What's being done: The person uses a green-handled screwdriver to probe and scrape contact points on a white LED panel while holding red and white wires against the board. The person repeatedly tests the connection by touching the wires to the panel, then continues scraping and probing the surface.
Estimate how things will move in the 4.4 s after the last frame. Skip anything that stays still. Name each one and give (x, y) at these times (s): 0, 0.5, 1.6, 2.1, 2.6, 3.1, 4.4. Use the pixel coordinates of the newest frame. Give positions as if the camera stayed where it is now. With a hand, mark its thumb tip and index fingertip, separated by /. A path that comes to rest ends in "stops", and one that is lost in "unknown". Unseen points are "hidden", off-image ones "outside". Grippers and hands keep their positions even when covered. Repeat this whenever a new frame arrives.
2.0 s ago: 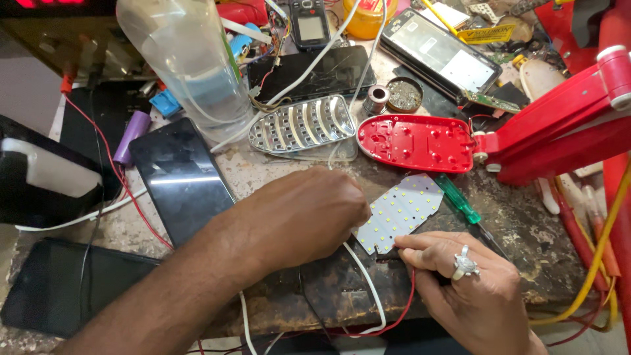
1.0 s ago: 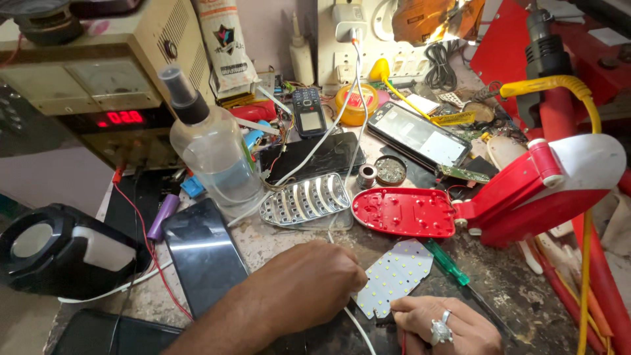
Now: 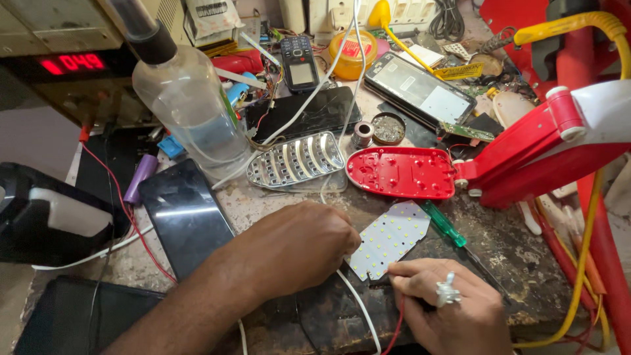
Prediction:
red test lead wire: (399, 321) (403, 320) (429, 317) (426, 317) (421, 318) (424, 316) (406, 296)
black test lead wire: (301, 323) (303, 327) (316, 311) (317, 317) (318, 315) (319, 317) (316, 304)
left hand: (339, 253)/(335, 256) (339, 254)/(333, 256) (351, 239)/(362, 232) (352, 242)/(349, 240) (362, 241)/(363, 234) (356, 245)/(353, 242) (354, 252)/(353, 250)
right hand: (397, 286)/(405, 282) (396, 282)/(404, 278) (420, 275)/(427, 274) (419, 273)/(428, 272) (416, 274)/(426, 272) (417, 273)/(428, 271) (406, 274)/(414, 270)

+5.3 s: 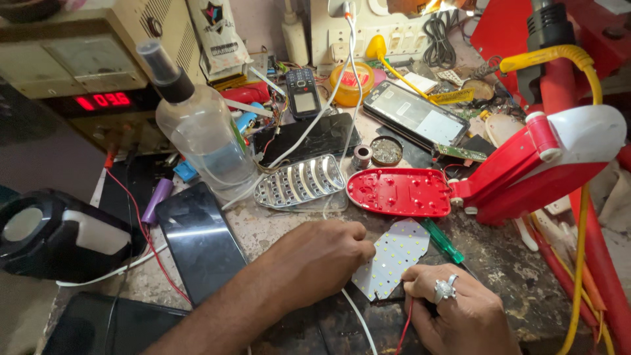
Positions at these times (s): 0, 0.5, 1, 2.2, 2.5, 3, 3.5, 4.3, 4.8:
white LED panel: (392, 258) (383, 260) (381, 262) (386, 263) (384, 263) (384, 263) (383, 264) (380, 264) (387, 260)
red test lead wire: (407, 323) (418, 327) (433, 330) (410, 325) (408, 317) (408, 314) (406, 325) (419, 354) hidden
left hand: (353, 263)/(353, 264) (362, 247)/(368, 240) (359, 249)/(364, 242) (355, 258)/(353, 258) (359, 260)/(352, 261) (359, 261)/(352, 259) (354, 262)/(352, 261) (340, 233)/(358, 216) (398, 319)/(360, 240)
right hand: (412, 298)/(418, 289) (409, 290)/(416, 285) (425, 289)/(435, 288) (411, 292)/(417, 283) (411, 293)/(415, 285) (411, 290)/(413, 286) (410, 295)/(417, 291) (405, 308)/(408, 303) (445, 281)/(439, 270)

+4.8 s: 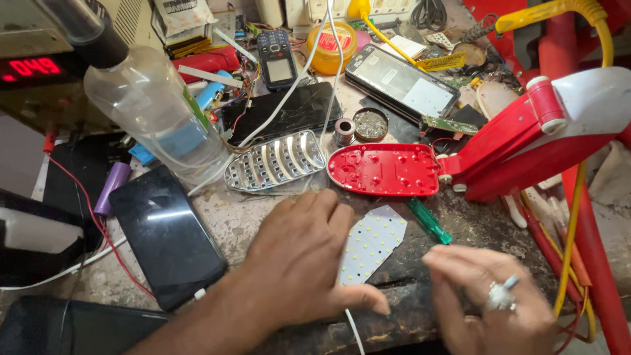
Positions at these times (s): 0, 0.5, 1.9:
white LED panel: (372, 245) (373, 248) (385, 226)
left hand: (384, 307)/(344, 225) (360, 288)/(338, 224) (360, 240)/(360, 221)
right hand: (433, 266)/(427, 255) (460, 248)/(462, 234) (501, 175)/outside

